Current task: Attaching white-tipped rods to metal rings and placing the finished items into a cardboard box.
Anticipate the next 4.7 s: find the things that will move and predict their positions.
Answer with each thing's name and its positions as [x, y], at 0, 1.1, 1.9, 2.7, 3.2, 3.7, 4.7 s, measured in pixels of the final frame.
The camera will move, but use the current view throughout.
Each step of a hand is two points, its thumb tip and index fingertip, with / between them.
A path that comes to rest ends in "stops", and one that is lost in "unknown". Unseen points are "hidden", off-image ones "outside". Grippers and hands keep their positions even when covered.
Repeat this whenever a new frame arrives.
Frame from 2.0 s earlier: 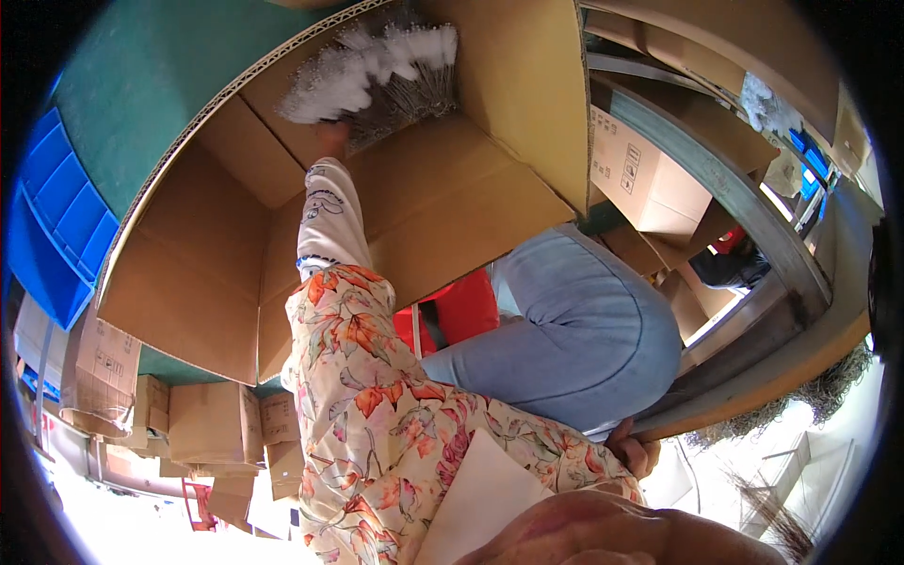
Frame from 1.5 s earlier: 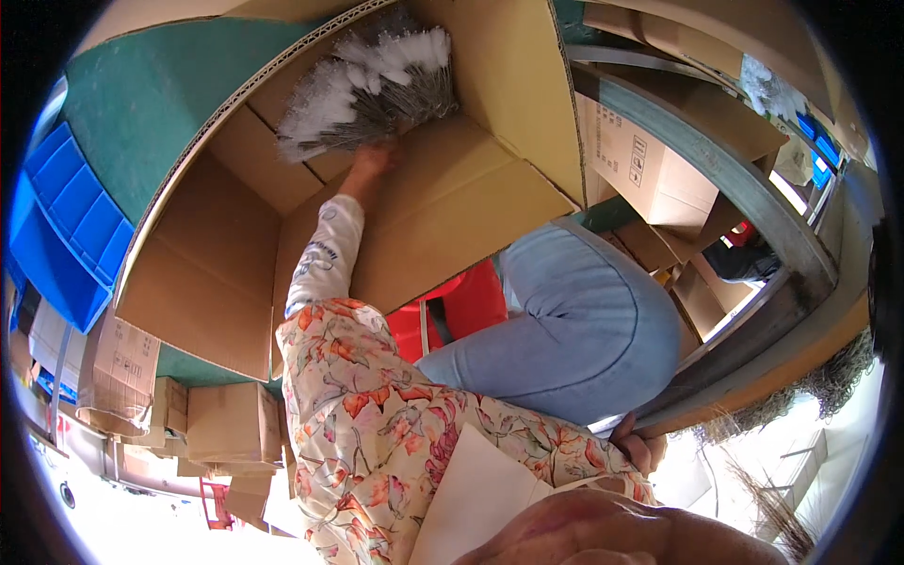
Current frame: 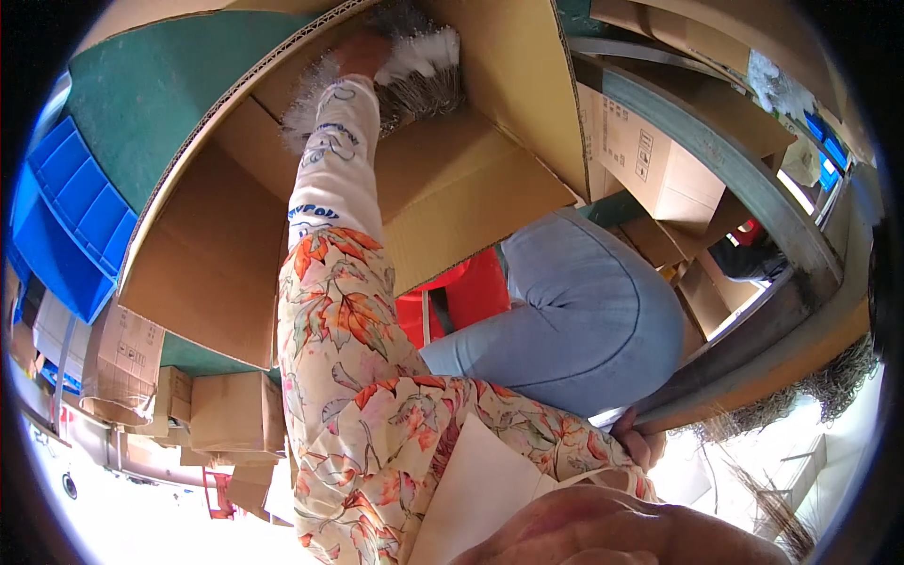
pile of finished white-tipped brush sets: [395, 79] [401, 78] [389, 80] [412, 85] [417, 75] [409, 81] [381, 78]
left hand: [393, 40]/[384, 32] [464, 104]/[473, 88] [428, 125]/[444, 101] [382, 151]/[384, 147] [372, 99]/[359, 87] [470, 127]/[473, 117] [455, 100]/[447, 81]
right hand: [621, 424]/[626, 445] [641, 406]/[631, 431] [638, 401]/[628, 427] [644, 409]/[633, 433] [646, 410]/[635, 433] [636, 417]/[630, 438] [632, 404]/[626, 427]

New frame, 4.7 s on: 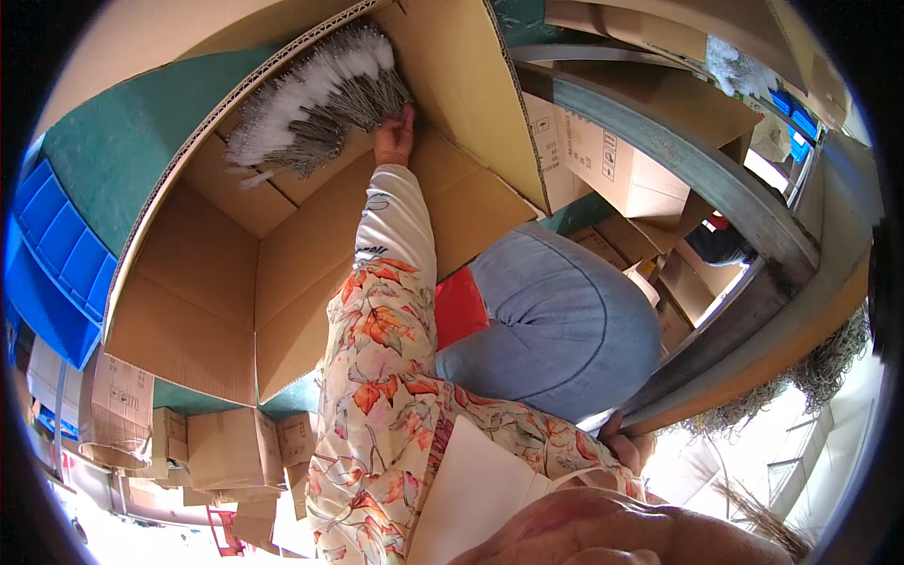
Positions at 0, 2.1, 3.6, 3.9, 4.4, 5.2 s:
bunch of white-tipped wire brushes: hidden hidden [754, 264] hidden hidden [618, 334]
small bunch of white-tipped wire brushes: hidden hidden [753, 157] [765, 166] [762, 256] hidden
left hand: [396, 119]/[386, 101] [755, 125]/[757, 110] [738, 160]/[735, 148] [744, 164]/[744, 159] [753, 258]/[748, 245] [624, 329]/[640, 338]
right hand: [617, 404]/[616, 427] [681, 260]/[683, 258] [737, 259]/[738, 258] [678, 328]/[679, 327] [677, 339]/[673, 337] [654, 326]/[656, 318]

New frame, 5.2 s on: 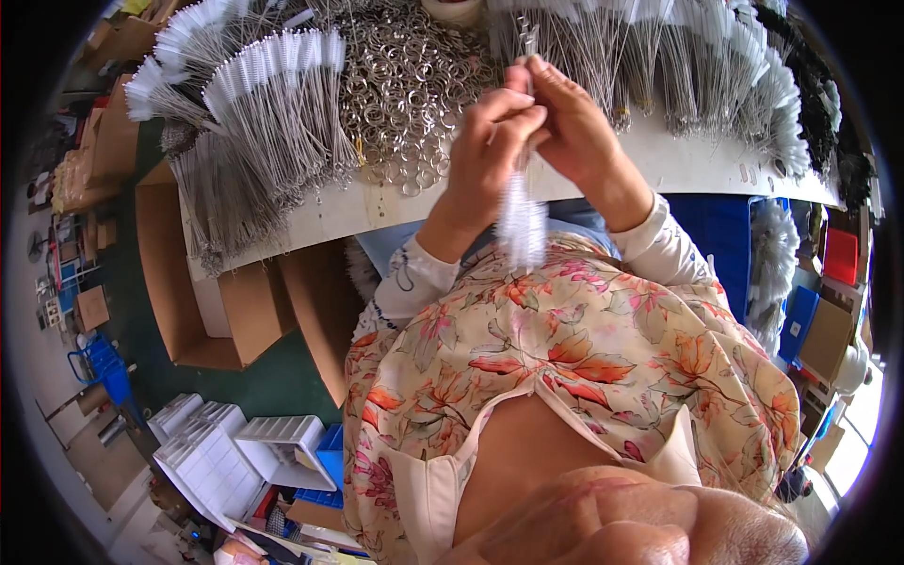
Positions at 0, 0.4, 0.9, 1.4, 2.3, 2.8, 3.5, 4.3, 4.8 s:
bunch of white-tipped wire brushes: [523, 169] [645, 145] [645, 152] [597, 137] [606, 122] [607, 123] [529, 122] [520, 142] [526, 140]
metal ring: hidden hidden hidden [423, 79] [495, 119] [482, 120] [486, 113] [492, 135] [493, 129]
left hand: [538, 140]/[539, 117] [534, 194]/[531, 172] [424, 74]/[414, 74] [425, 77]/[414, 76] [487, 109]/[494, 94] [482, 133]/[480, 95] [480, 119]/[477, 86] [483, 141]/[484, 104] [480, 135]/[485, 100]
right hand: [548, 61]/[519, 67] [588, 168]/[586, 167] [579, 167]/[577, 164] [524, 129]/[518, 129] [517, 155]/[512, 137] [522, 150]/[518, 133] [509, 106]/[498, 118] [520, 132]/[507, 143] [521, 117]/[507, 130]

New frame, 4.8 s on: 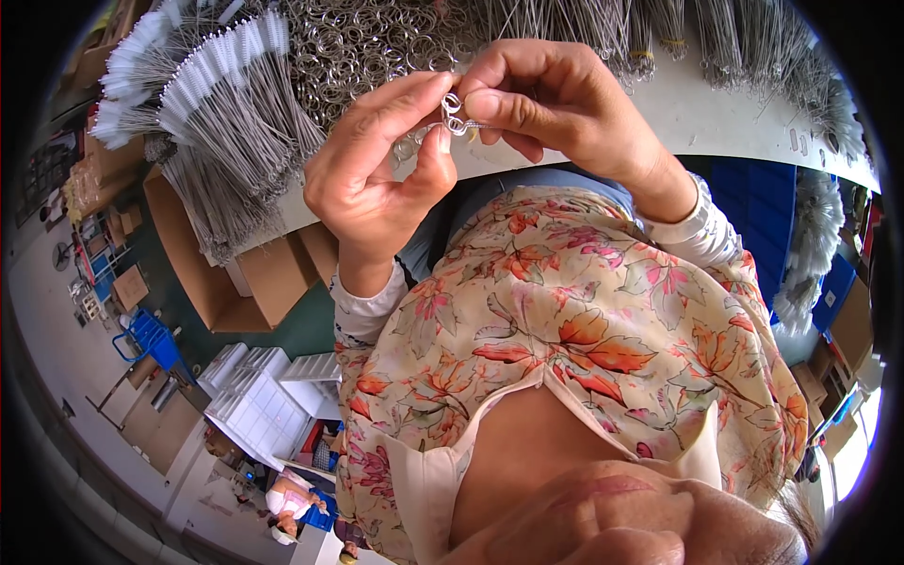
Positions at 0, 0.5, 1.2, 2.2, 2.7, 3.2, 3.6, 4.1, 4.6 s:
bunch of white-tipped wire brushes: [487, 127] [506, 134] [491, 133] [595, 129] [573, 121] [580, 129] stops
metal ring: [448, 110] [457, 119] [439, 111] [492, 120] hidden hidden hidden hidden hidden
single white-tipped wire brush: hidden hidden hidden hidden [427, 34] [487, 42] [583, 14] hidden hidden
left hand: [436, 118]/[428, 76] [446, 120]/[443, 87] [428, 121]/[419, 84] [470, 115]/[469, 92] [444, 92]/[436, 101] [254, 86]/[242, 90] [164, 90]/[164, 87] [219, 184]/[221, 187] [177, 189]/[180, 184]
right hand: [476, 97]/[466, 110] [482, 116]/[476, 134] [473, 110]/[453, 94] [533, 138]/[512, 123] [484, 131]/[476, 116] [484, 46]/[505, 90] [589, 20]/[584, 58] [778, 19]/[773, 12] outside

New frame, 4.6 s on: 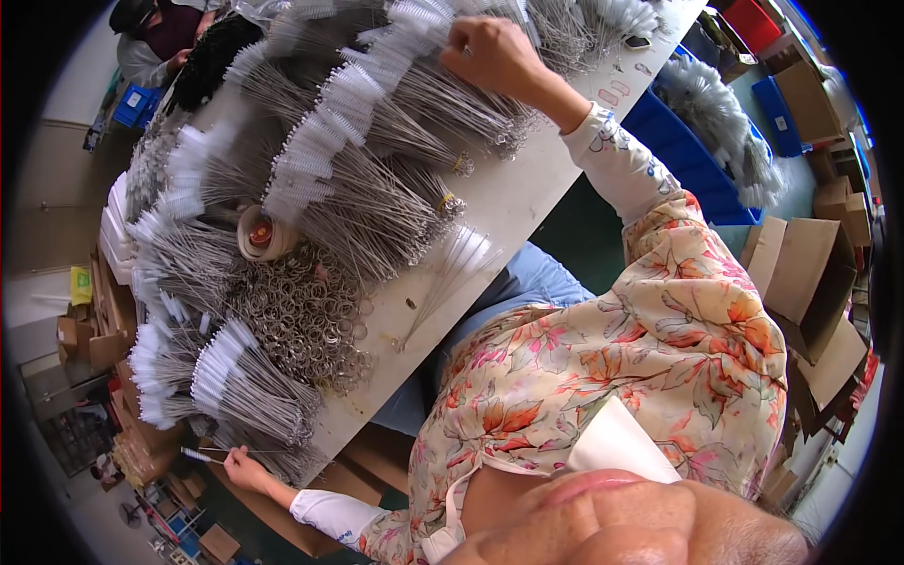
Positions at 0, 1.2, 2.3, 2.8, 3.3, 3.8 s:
bunch of white-tipped wire brushes: [441, 287] [311, 296] [450, 321] [459, 283] [396, 347] [377, 362]
metal ring: hidden hidden hidden hidden [355, 381] [330, 386]
thin white-tipped wire brush: [215, 459] [248, 314] hidden hidden hidden hidden
left hand: [233, 451]/[233, 446] [314, 310]/[308, 303] [416, 363]/[398, 362] [388, 346]/[385, 349] [354, 385]/[345, 370] [327, 390]/[304, 382]
right hand: [458, 50]/[464, 49] [317, 339]/[290, 332] [419, 344]/[422, 346] [435, 325]/[425, 324] [387, 363]/[391, 363] [335, 384]/[335, 381]

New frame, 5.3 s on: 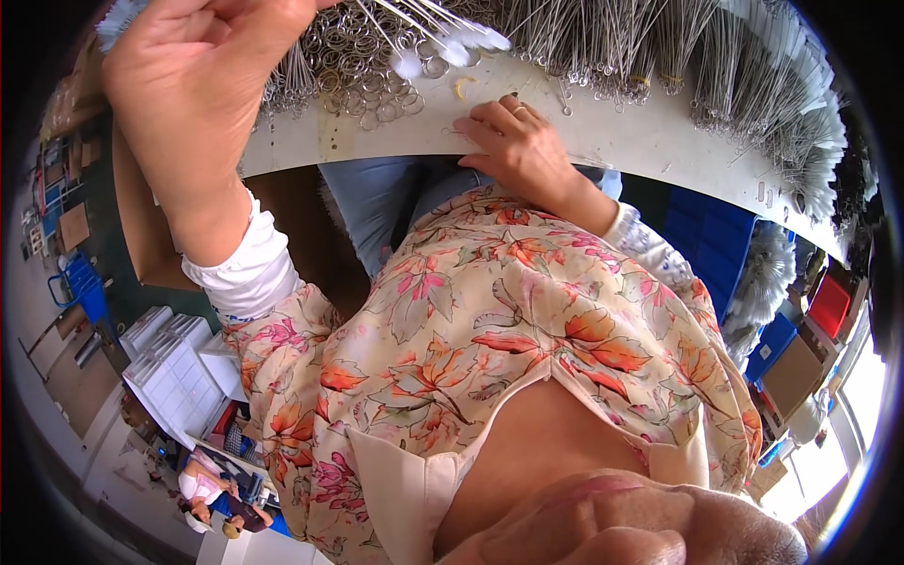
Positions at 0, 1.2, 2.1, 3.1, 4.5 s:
bunch of white-tipped wire brushes: [417, 25] [358, 88] [239, 320] [230, 295] hidden
metal ring: hidden [319, 44] [208, 298] [191, 272] hidden
left hand: outside [301, 56]/outside [194, 318]/[203, 310] [182, 291]/[184, 267] unknown
right hand: [472, 156]/[469, 135] [375, 63]/[345, 26] [216, 278]/[221, 272] [194, 272]/[199, 263] outside

